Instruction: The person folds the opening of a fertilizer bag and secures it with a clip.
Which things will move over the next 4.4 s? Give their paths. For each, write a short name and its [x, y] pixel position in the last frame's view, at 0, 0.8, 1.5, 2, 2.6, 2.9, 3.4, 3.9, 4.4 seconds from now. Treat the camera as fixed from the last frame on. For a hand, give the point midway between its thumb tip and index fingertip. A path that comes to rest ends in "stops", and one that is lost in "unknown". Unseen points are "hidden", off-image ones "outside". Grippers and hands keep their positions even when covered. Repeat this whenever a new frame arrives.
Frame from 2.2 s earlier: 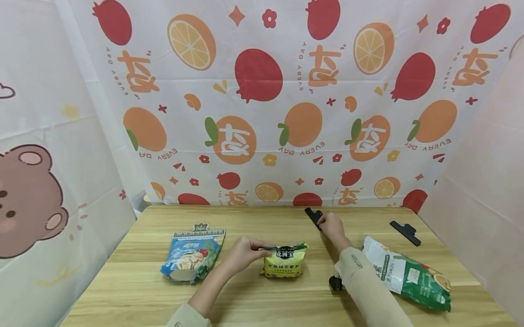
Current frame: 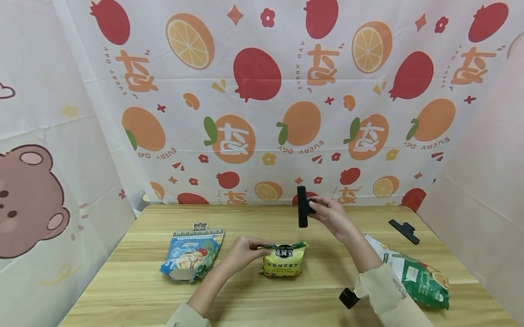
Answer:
black plastic bag clip: [304, 207] [297, 221] [297, 228] [293, 232] [283, 238] [279, 242] [276, 244] stops
right hand: [296, 202] [291, 219] [290, 226] [286, 231] [276, 238] [270, 242] [267, 244] [268, 244] [264, 246]

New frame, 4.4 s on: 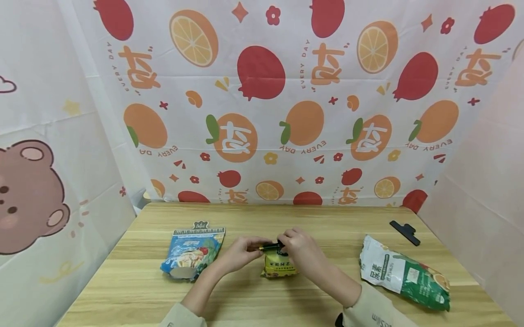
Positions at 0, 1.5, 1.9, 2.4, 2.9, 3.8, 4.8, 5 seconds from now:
black plastic bag clip: [275, 245] [284, 241] [282, 239] [280, 233] [279, 229] stops
yellow fertilizer bag: [279, 263] [283, 261] [282, 259] [281, 255] [281, 253] stops
left hand: [254, 248] [255, 245] [259, 263] [257, 263] [256, 259] [256, 254] stops
right hand: [265, 246] [281, 263] [280, 263] [281, 255] [280, 253] [277, 254] [279, 249] [279, 250]

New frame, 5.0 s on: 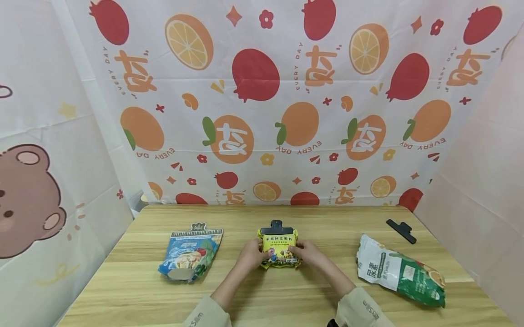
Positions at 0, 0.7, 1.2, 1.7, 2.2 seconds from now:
left hand: [255, 252] [257, 252] [263, 257] stops
right hand: [276, 250] [279, 250] [284, 252] stops

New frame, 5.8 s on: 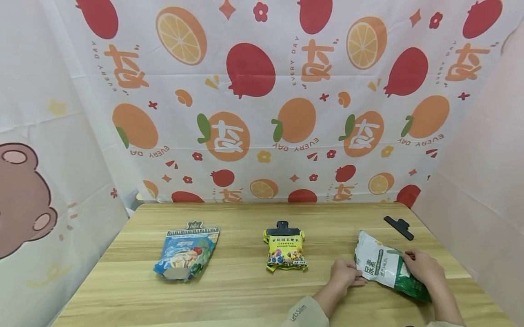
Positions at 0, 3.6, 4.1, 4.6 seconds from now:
green and white fertilizer bag: [391, 267] [382, 250] [377, 247] [373, 243]
left hand: [349, 274] [350, 250] [346, 239] [344, 234]
right hand: [392, 255] [382, 227] stops

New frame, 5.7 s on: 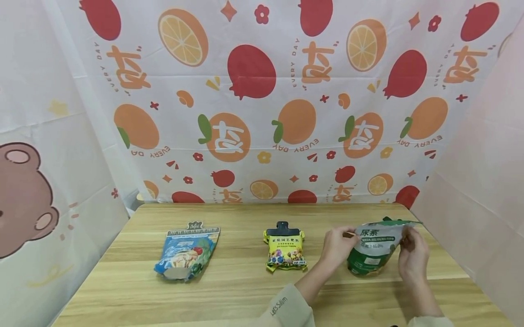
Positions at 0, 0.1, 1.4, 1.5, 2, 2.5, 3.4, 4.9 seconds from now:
left hand: [348, 235] [349, 234] [351, 229] [350, 230] [350, 229] [349, 227] [358, 234] [361, 233]
right hand: [397, 229] [397, 228] [396, 221] [399, 220] [368, 229] [365, 230] [366, 233] [376, 233]

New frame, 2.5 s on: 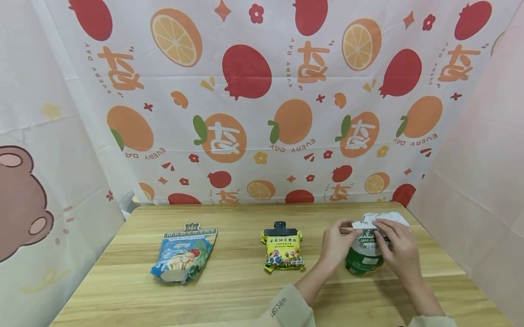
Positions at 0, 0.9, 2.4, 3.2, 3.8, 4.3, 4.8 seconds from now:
left hand: [346, 226] [355, 233] [358, 232] [353, 234] [357, 239] stops
right hand: [362, 229] [363, 232] [373, 232] [385, 231] [367, 239] stops

